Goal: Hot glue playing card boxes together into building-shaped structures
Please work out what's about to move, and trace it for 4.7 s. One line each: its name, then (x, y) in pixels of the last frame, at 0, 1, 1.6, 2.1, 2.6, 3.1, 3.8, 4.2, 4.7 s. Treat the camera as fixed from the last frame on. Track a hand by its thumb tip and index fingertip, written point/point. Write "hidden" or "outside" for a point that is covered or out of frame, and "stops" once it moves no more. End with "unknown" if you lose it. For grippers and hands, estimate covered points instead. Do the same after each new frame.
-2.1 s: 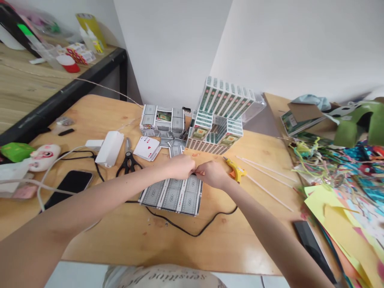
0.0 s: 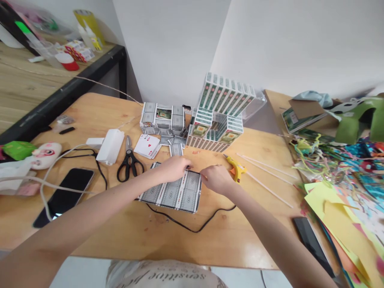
gray patterned playing card box: (172, 190) (172, 192) (182, 172) (185, 177) (186, 179) (190, 189) (189, 188) (189, 189) (192, 194)
yellow hot glue gun: (236, 167) (236, 167) (236, 167) (236, 167) (236, 167) (236, 167) (237, 168) (235, 167) (252, 172)
left hand: (185, 168)/(192, 170) (193, 192)/(191, 175) (178, 185)/(182, 175) (179, 187)/(188, 164) (173, 161)/(175, 144) (178, 162)/(176, 160) (175, 163)/(176, 164) (175, 165)/(176, 165) (179, 168)/(183, 166)
right hand: (204, 175)/(205, 181) (197, 182)/(198, 176) (191, 186)/(205, 155) (192, 191)/(205, 153) (228, 174)/(233, 148) (210, 171)/(204, 167) (233, 171)/(242, 174) (231, 170)/(241, 172) (241, 176)/(245, 180)

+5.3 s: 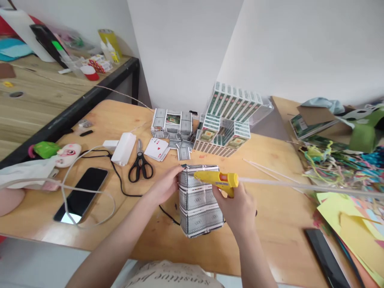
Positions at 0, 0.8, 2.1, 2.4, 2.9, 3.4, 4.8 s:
yellow hot glue gun: (220, 180) (216, 173) (216, 173) (217, 175) (221, 176) (222, 177) (225, 187)
right hand: (218, 184)/(225, 185) (221, 179)/(223, 180) (227, 181)/(220, 177) (228, 183)/(221, 179) (222, 181)/(223, 178) (225, 184)/(224, 182) (228, 194)/(225, 195)

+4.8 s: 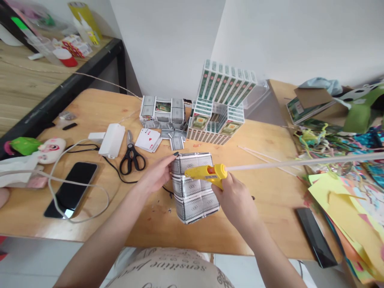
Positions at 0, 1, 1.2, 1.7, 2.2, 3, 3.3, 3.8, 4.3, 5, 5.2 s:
gray patterned playing card box: (194, 190) (194, 186) (195, 187) (195, 188) (195, 189) (196, 188) (196, 188) (196, 188) (196, 187) (196, 182) (195, 181)
yellow hot glue gun: (209, 173) (230, 162) (228, 166) stops
left hand: (177, 157)/(183, 158) (175, 156)/(178, 158) (177, 156)/(179, 159) (176, 164)/(180, 158) (177, 163)/(179, 158) (178, 164)/(180, 158) (178, 163)/(181, 158) (179, 164)/(181, 157) (179, 163)/(181, 156) (181, 170)/(182, 159) (180, 169)/(181, 156)
right hand: (220, 181)/(217, 182) (228, 165)/(239, 163) (223, 160)/(228, 156) (207, 163)/(204, 166) (206, 163)/(203, 166) (207, 163)/(204, 168) (208, 162)/(206, 169) (207, 161)/(204, 167) (207, 161)/(204, 166) (206, 164)/(206, 158) (202, 166)/(204, 156)

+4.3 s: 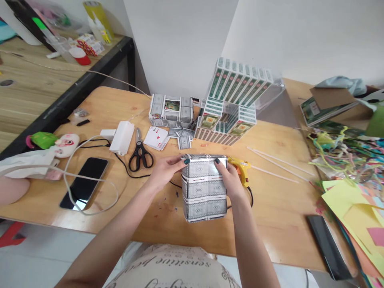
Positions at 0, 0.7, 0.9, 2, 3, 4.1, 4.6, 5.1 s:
left hand: (189, 162)/(190, 156) (191, 170)/(191, 158) (189, 169)/(190, 155) (189, 164)/(188, 155) (191, 164)/(190, 155) stops
right hand: (217, 162)/(212, 166) (216, 165)/(215, 158) (212, 166)/(213, 156) (191, 176)/(220, 150) (192, 174)/(215, 153) (193, 172)/(215, 157) (194, 171)/(218, 158) (194, 170)/(219, 157)

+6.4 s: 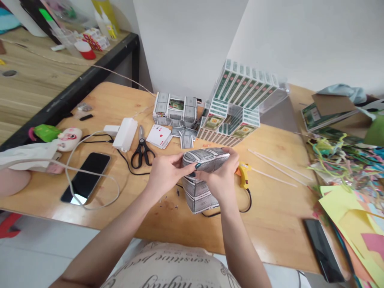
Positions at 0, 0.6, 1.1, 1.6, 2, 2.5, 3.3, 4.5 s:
gray patterned playing card box: (204, 178) (204, 175) (200, 177) (198, 179) (206, 172) (212, 169) (212, 173) (193, 162)
left hand: (196, 166)/(194, 159) (195, 169)/(192, 157) (191, 161)/(187, 155) (190, 162)/(186, 160) (195, 177)/(194, 152) (195, 181)/(194, 153) (183, 175)/(191, 158) (177, 172)/(176, 153)
right hand: (200, 169)/(223, 152) (197, 171)/(222, 151) (194, 172)/(218, 152) (193, 170)/(216, 148) (214, 177)/(226, 147) (218, 178)/(229, 152) (216, 187)/(233, 165) (198, 182)/(212, 170)

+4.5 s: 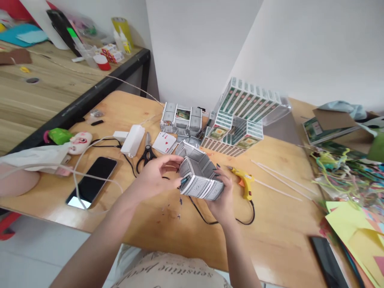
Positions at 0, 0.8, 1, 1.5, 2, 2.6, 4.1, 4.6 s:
gray patterned playing card box: (199, 171) (198, 164) (202, 163) (200, 161) (200, 163) (198, 165) (196, 178) (195, 179)
left hand: (184, 180)/(183, 161) (197, 189)/(200, 173) (194, 185)/(200, 168) (196, 187)/(202, 169) (193, 189)/(196, 172) (189, 190)/(194, 175) (200, 172)/(205, 160) (198, 171)/(203, 161)
right hand: (203, 191)/(217, 179) (202, 194)/(200, 182) (207, 189)/(204, 179) (205, 188)/(205, 177) (202, 190)/(199, 181) (197, 192)/(193, 182) (227, 164)/(220, 158) (214, 175)/(221, 154)

